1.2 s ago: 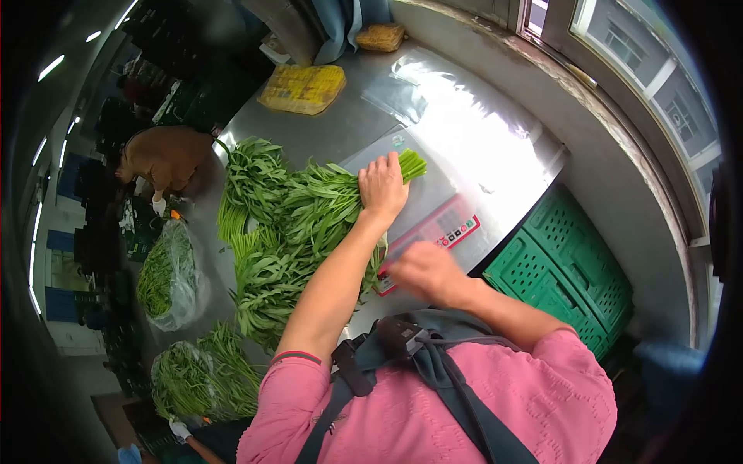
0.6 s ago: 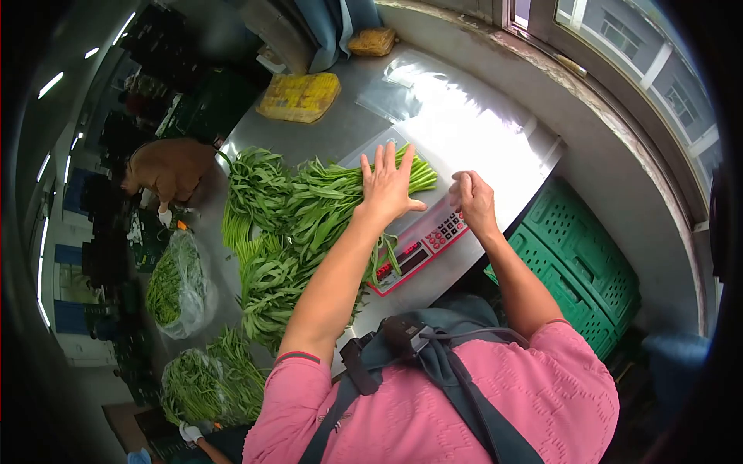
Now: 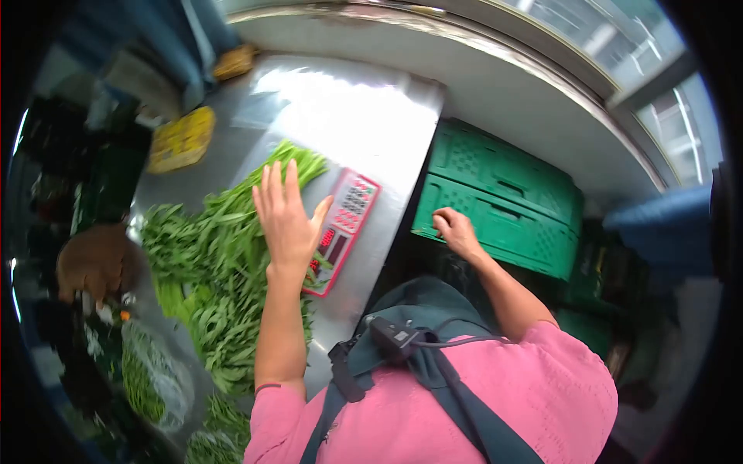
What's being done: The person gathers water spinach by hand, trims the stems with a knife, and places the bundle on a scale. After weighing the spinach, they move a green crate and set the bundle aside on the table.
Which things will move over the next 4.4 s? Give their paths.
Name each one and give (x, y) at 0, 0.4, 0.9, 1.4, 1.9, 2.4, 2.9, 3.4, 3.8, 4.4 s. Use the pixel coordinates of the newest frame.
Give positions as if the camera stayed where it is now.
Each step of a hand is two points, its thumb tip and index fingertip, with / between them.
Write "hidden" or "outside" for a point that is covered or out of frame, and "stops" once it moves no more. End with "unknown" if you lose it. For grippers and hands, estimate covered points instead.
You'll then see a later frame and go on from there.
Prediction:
green folding plastic crate: (502, 200) (511, 197) (536, 194) (543, 185) (561, 203) (578, 205) (541, 199) (534, 201) (553, 205) (544, 189)
left hand: (327, 201)/(293, 163) (458, 257)/(458, 233) (509, 231)/(519, 212) (516, 223)/(517, 210) (515, 239)/(513, 227) (529, 259)/(531, 247) (500, 246)/(495, 245) (490, 246)/(485, 238) (467, 201)/(459, 194) (469, 257)/(462, 255)
right hand: (436, 216)/(434, 216) (503, 198)/(506, 190) (519, 204)/(522, 196) (559, 154)/(562, 147) (558, 154)/(560, 155) (569, 157)/(570, 158) (524, 229)/(526, 229) (524, 243)/(526, 245) (578, 245)/(584, 249) (512, 274)/(487, 274)

